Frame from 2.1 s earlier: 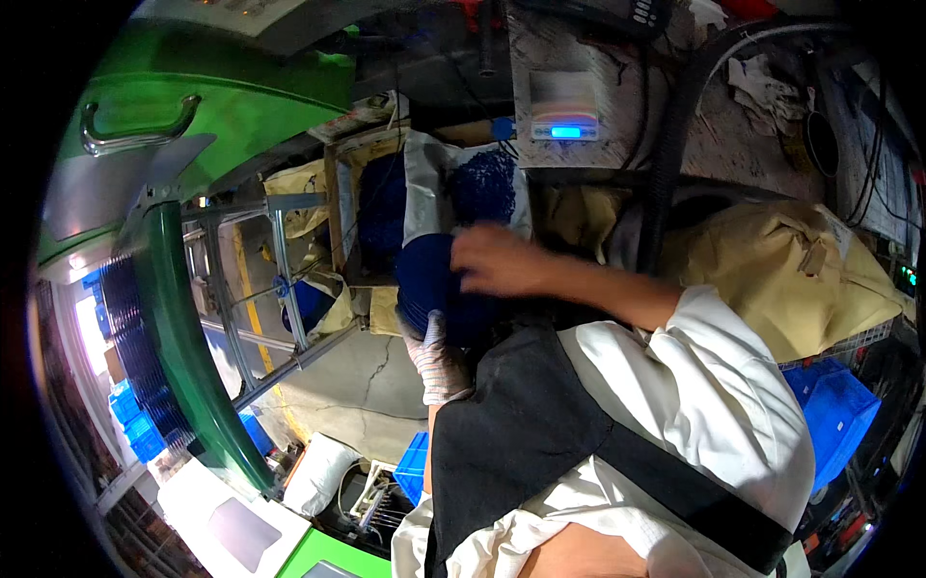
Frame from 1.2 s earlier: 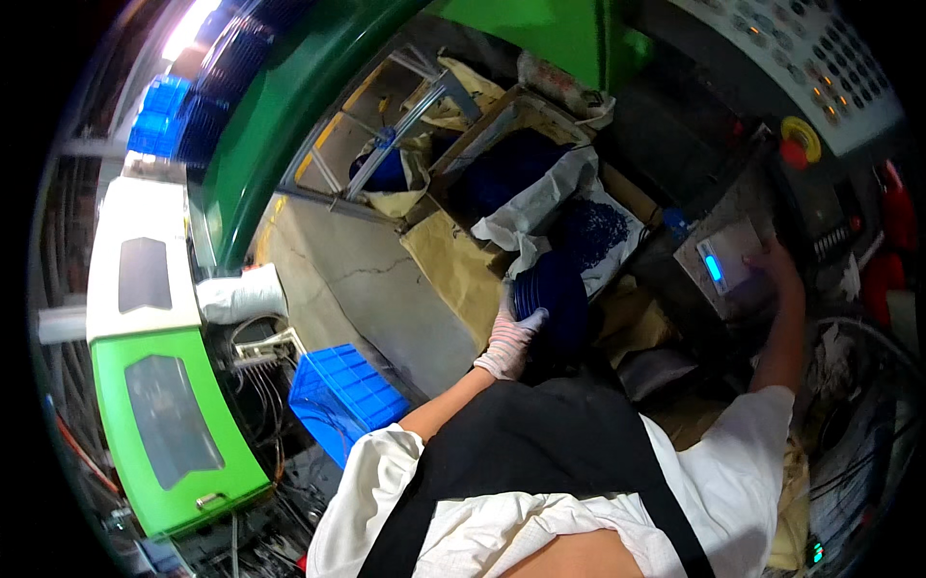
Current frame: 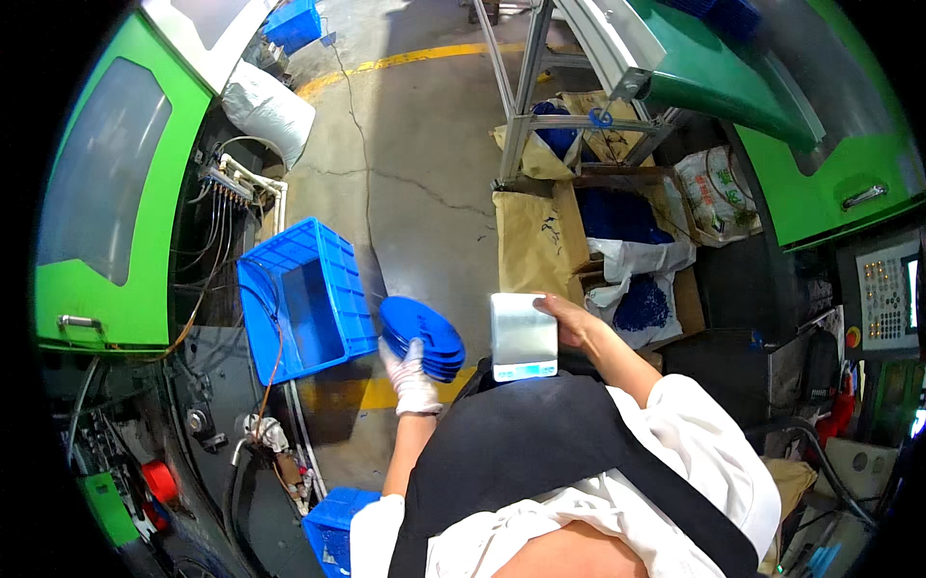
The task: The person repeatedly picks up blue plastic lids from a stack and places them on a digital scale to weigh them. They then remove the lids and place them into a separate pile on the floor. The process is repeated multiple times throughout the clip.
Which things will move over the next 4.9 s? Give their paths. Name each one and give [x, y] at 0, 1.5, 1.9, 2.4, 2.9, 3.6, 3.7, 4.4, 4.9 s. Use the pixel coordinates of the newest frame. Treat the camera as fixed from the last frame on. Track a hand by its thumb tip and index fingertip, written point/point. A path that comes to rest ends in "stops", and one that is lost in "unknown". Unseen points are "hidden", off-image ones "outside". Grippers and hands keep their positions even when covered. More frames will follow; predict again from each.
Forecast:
small silver digital scale: [524, 335] [386, 77] [403, 95] stops
stack of blue plastic lids: [422, 337] [326, 81] [357, 78] [364, 65] [363, 76] stops
left hand: [419, 340]/[386, 327] [321, 80]/[313, 86] [351, 78]/[345, 81] [356, 62]/[349, 63] [349, 69]/[343, 74] [348, 69]/[343, 75] [347, 67]/[341, 74] [345, 71]/[346, 71] [346, 71]/[348, 69]
right hand: [531, 298]/[514, 304] [405, 68]/[399, 81] [414, 87]/[414, 100] [409, 90]/[407, 99] [406, 91]/[410, 99] [412, 93]/[420, 96] [414, 92]/[420, 95] [434, 99]/[439, 100] [418, 110]/[420, 105]

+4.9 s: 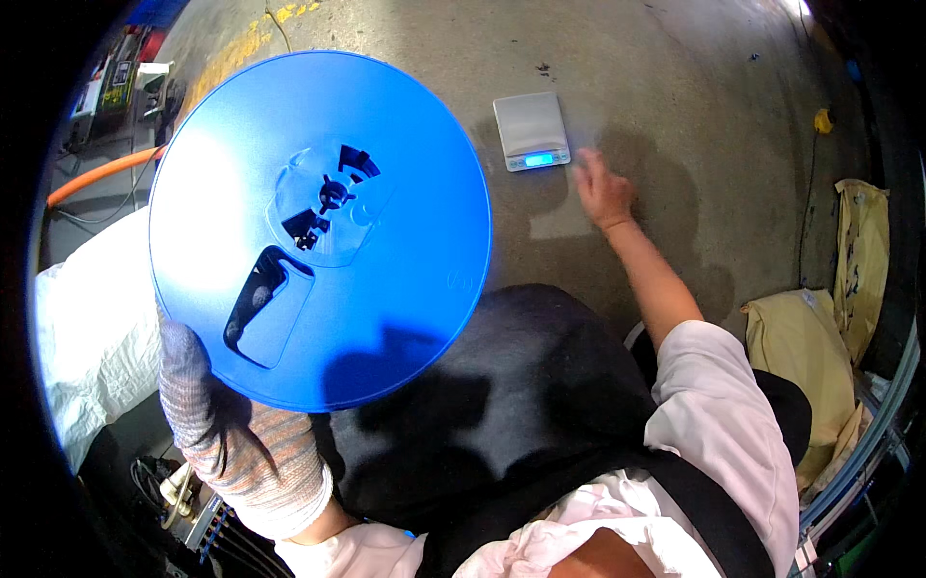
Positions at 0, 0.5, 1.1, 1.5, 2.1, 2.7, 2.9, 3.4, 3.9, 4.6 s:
stack of blue plastic lids: [320, 230] [304, 244] [313, 242] [317, 240] [326, 233] [315, 247] hidden hidden hidden hidden
left hand: [177, 364]/[172, 286] [170, 370]/[180, 304] [187, 358]/[168, 307] [187, 364]/[177, 300] [197, 349]/[189, 276] [206, 375]/[176, 303] unknown
right hand: [574, 170]/[580, 151] [521, 199]/[519, 173] [534, 191]/[532, 168] [567, 178]/[567, 157] [565, 177]/[566, 159] [512, 221]/[511, 212] [516, 219]/[516, 210] [562, 182]/[563, 162] [568, 178]/[570, 157] [544, 202]/[537, 182]

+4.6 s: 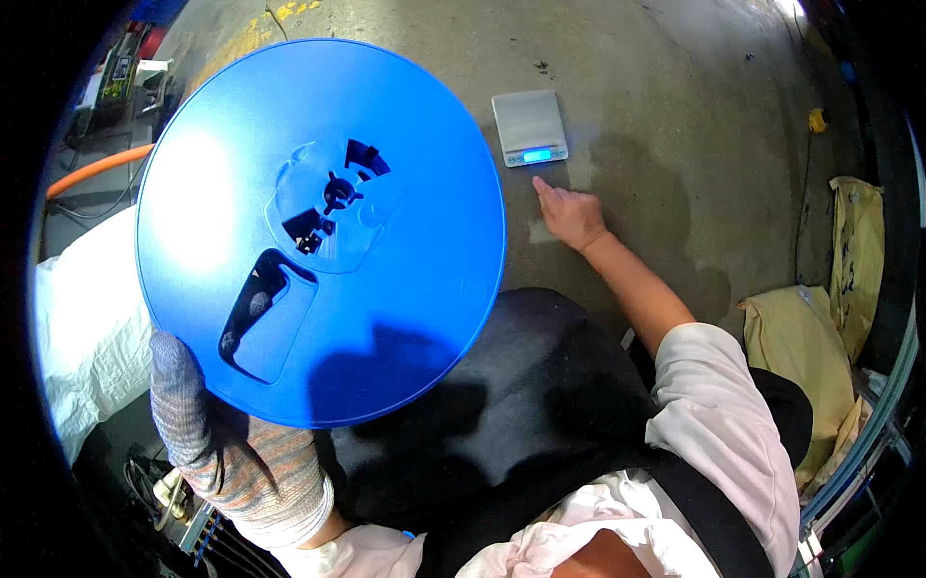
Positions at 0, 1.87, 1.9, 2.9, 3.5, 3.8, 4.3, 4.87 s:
stack of blue plastic lids: hidden [271, 218] [273, 215] hidden hidden hidden hidden [322, 196]
right hand: [543, 199]/[536, 179] [431, 298]/[435, 284] [427, 301]/[433, 290] [566, 177]/[564, 156] [509, 222]/[506, 209] [488, 256]/[504, 242] [415, 301]/[408, 248] [419, 357]/[393, 286]

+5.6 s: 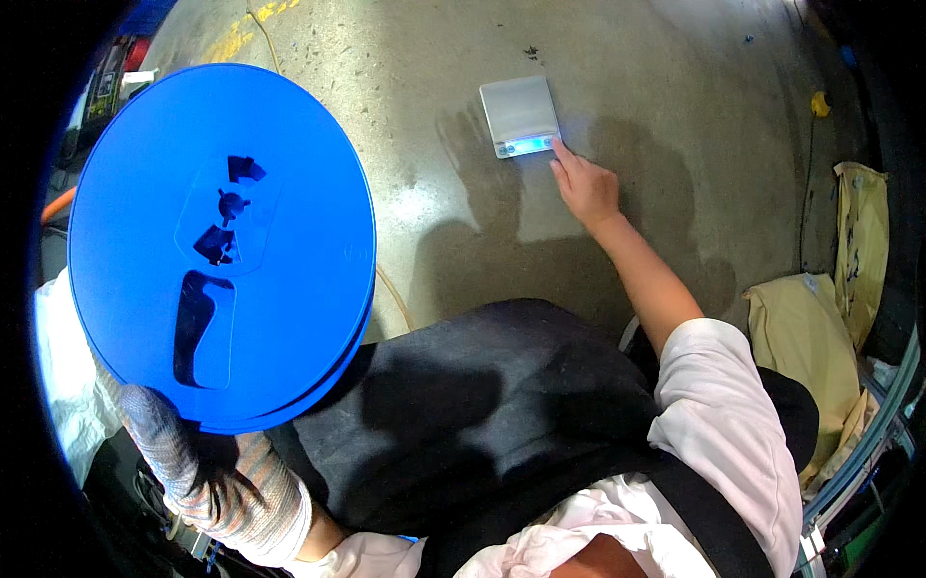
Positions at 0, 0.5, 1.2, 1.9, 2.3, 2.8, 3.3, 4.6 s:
right hand: [555, 166]/[555, 141] [554, 167]/[552, 142] [505, 226]/[495, 207] [504, 216]/[497, 188] [509, 187]/[508, 153] [483, 216]/[473, 180] [501, 195]/[506, 152] [332, 393]/[325, 325]

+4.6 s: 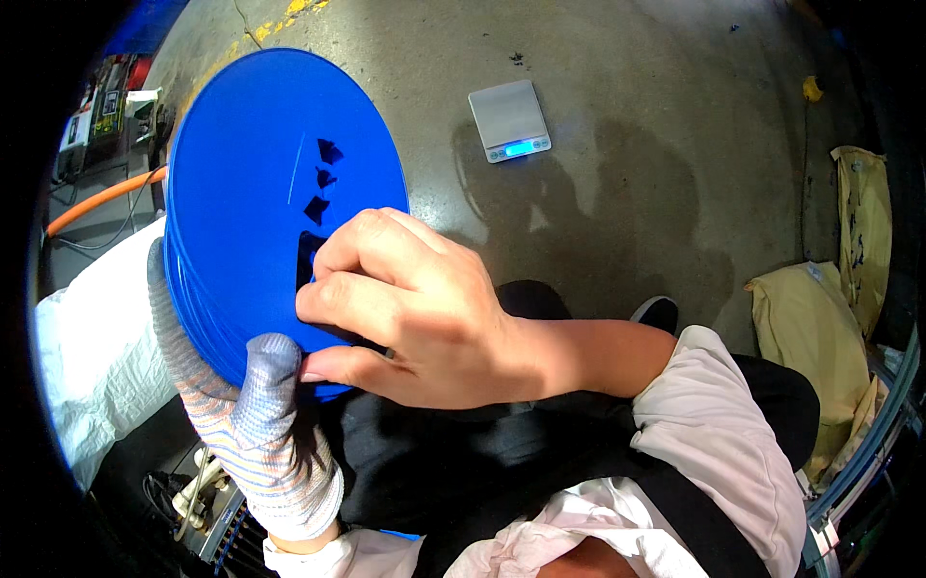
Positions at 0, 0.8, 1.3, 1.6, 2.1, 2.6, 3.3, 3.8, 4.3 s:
stack of blue plastic lids: [282, 210] [196, 336] [193, 309] [210, 267] [216, 266] [221, 265] [223, 258] [230, 240] [257, 174]
round blue plastic lid: hidden [267, 194] [291, 168] [460, 96] [501, 100] [506, 107] [645, 76] stops
left hand: [283, 333]/[169, 242] [179, 356]/[129, 291] [161, 356]/[124, 300] [155, 359]/[121, 306] [155, 356]/[122, 304] [157, 357]/[126, 305] [156, 357]/[131, 311] [194, 339]/[154, 294] [203, 205]/[165, 212]
right hand: [322, 375]/[314, 309] [336, 338]/[324, 306] [363, 297]/[361, 272] [512, 145]/[503, 136] [539, 143]/[531, 133] [524, 162]/[524, 147] [589, 87]/[593, 98] [626, 91]/[623, 97] [590, 102]/[591, 108]

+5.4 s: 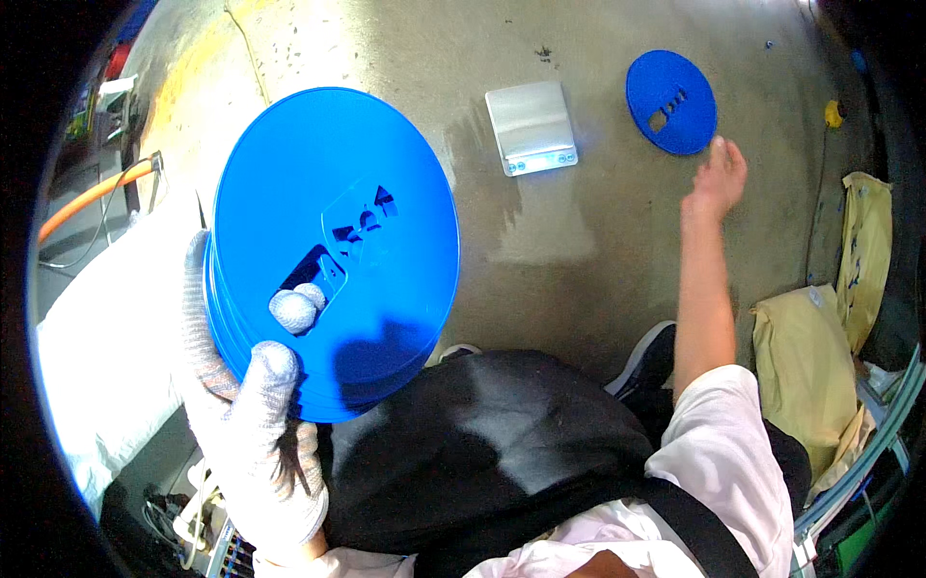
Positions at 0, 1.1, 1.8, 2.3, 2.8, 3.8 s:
stack of blue plastic lids: [333, 254] [279, 314] [212, 378] hidden hidden [211, 364]
round blue plastic lid: hidden hidden [302, 284] [379, 253] [402, 299] [500, 118]
left hand: [285, 353]/[218, 252] [293, 459]/[193, 322] [219, 516]/[127, 374] unknown
right hand: [715, 138]/[720, 140] [339, 441]/[318, 419] [369, 414]/[339, 379] [405, 345]/[394, 318] [412, 355]/[420, 329] [527, 197]/[522, 189]

